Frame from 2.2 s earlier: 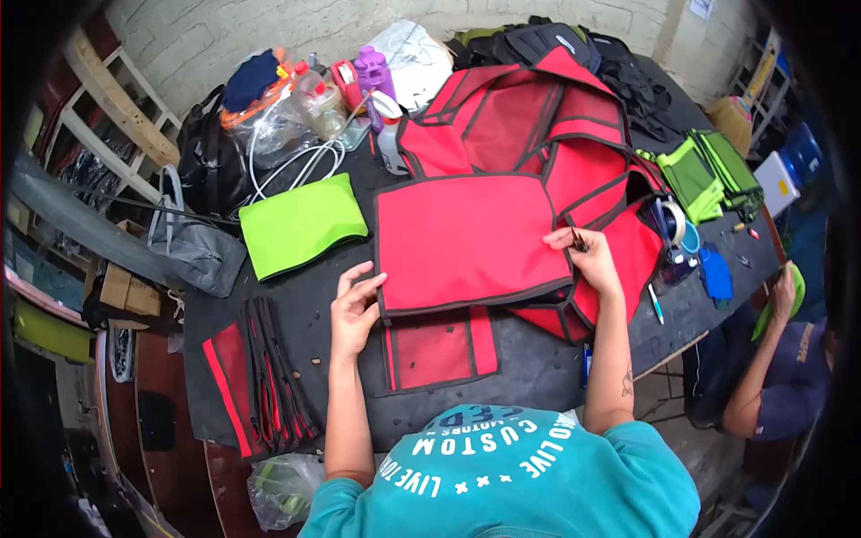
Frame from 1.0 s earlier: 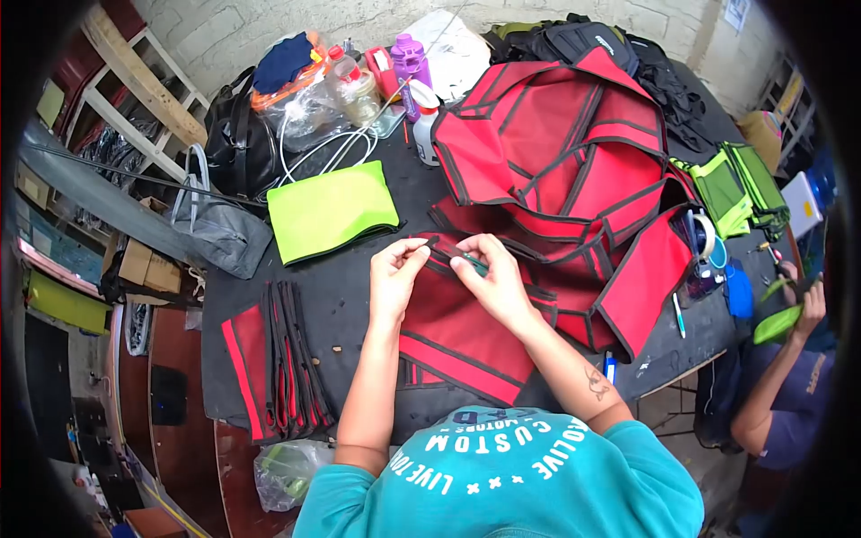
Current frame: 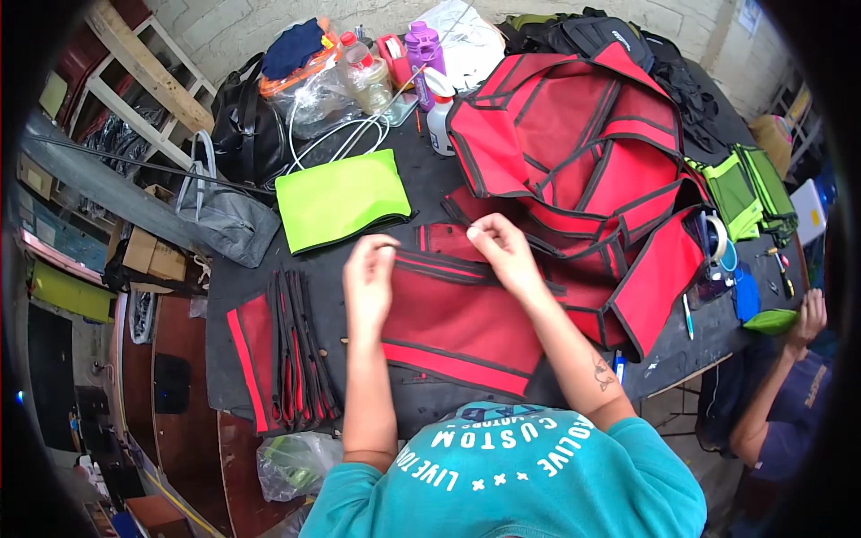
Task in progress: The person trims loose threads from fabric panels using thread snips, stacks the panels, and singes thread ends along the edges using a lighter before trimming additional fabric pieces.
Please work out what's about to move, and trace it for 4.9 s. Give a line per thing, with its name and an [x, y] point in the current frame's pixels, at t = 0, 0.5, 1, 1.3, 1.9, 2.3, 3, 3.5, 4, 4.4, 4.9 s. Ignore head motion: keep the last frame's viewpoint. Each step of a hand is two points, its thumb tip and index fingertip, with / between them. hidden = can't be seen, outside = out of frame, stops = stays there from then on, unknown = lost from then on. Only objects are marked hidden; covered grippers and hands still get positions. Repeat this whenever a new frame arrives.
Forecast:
thread snips: [487, 235] [533, 246] [551, 260] [527, 271] [536, 247] [568, 241] [570, 229] [567, 242] [587, 241] [585, 259] [615, 205]
red fabric panel with black trim: [457, 320] [400, 320] [400, 336] stops
red fabric panel with black trim: [445, 239] [445, 239] [501, 309] [502, 313] [504, 313] [525, 299] [514, 314] [516, 306] [520, 304] [508, 221] [475, 207]
left hand: [392, 249]/[396, 246] [303, 267]/[295, 260] [513, 241]/[510, 236] [505, 256]/[505, 253] [510, 260]/[510, 254] [539, 222]/[530, 196] [545, 240]/[543, 221] [533, 229]/[538, 225] [544, 229]/[547, 228] [371, 137]/[363, 129] [565, 200]/[569, 190]
right hand: [469, 240]/[473, 237] [530, 245]/[541, 239] [558, 249]/[548, 261] [531, 261]/[526, 275] [539, 244]/[538, 254] [543, 246]/[555, 235] [549, 230]/[545, 225] [553, 240]/[557, 227] [564, 228]/[568, 222] [560, 288]/[571, 256] [571, 212]/[581, 193]

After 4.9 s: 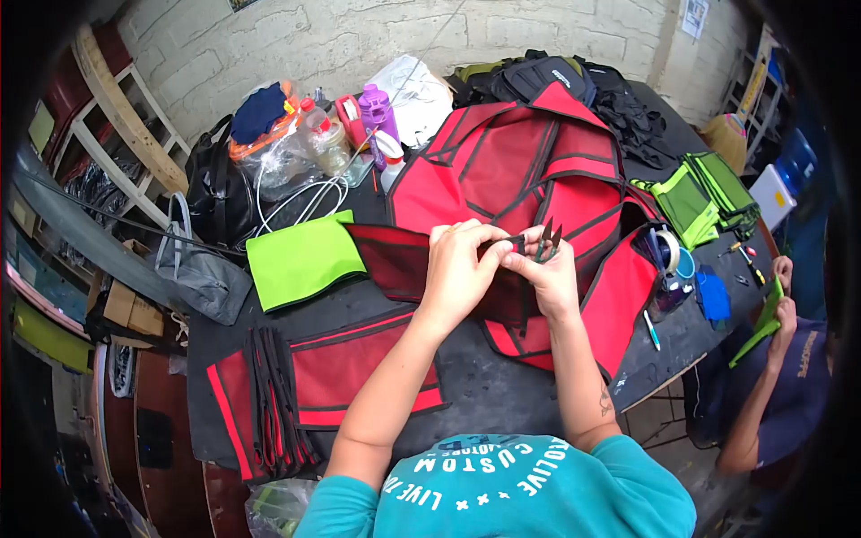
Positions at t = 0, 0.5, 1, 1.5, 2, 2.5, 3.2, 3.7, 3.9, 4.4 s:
thread snips: [546, 242] [516, 262] [575, 258] [590, 247] [585, 214] [590, 228] [567, 231] [553, 238] [492, 282] [472, 303]
red fabric panel with black trim: [410, 262] [460, 286] [461, 217] [486, 253] [481, 259] [494, 243] [491, 260] [478, 255] [486, 253] [486, 250]
left hand: [499, 245]/[502, 235] [481, 242]/[484, 236] [393, 226]/[378, 210] [359, 256]/[356, 248] [388, 231]/[387, 226] [400, 286]/[415, 275] [427, 350]/[445, 330] [435, 318]/[440, 305] [443, 324]/[448, 312] [433, 296]/[433, 289]
right hand: [506, 255]/[514, 236] [498, 258]/[499, 245] [592, 233]/[563, 236] [570, 258]/[574, 243] [565, 226]/[569, 217] [592, 219]/[588, 213] [577, 233]/[570, 225] [541, 242]/[550, 214] [483, 290]/[485, 265] [462, 308]/[465, 292]

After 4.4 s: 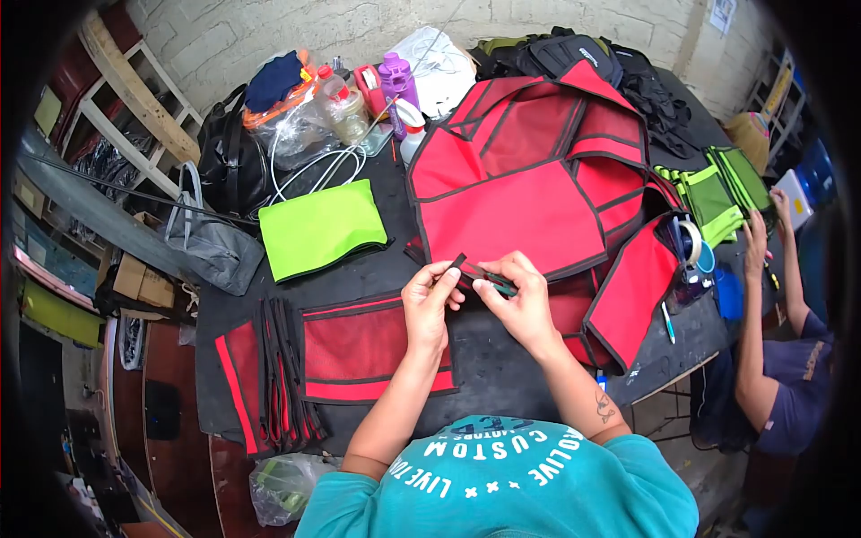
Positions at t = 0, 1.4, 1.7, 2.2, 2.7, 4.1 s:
thread snips: [492, 280] [613, 236] [562, 257] [650, 260] [630, 266] hidden
red fabric panel with black trim: [511, 225] [389, 278] [368, 345] [373, 341] stops
red fabric panel with black trim: [570, 307] [570, 307] [570, 307] [570, 307] [523, 295] [503, 309]
red fabric panel with black trim: [632, 292] [632, 292] [632, 292] [628, 299] [595, 282] [595, 282]
left hand: [452, 271]/[452, 263] [226, 303]/[233, 295] [271, 296]/[267, 299] [545, 300]/[546, 299] [520, 248]/[527, 234] [440, 267]/[439, 238]
right hand: [482, 285]/[486, 268] [618, 223]/[609, 211] [551, 252]/[553, 245] [638, 250]/[645, 256] [652, 245]/[625, 248] [594, 397]/[616, 379]

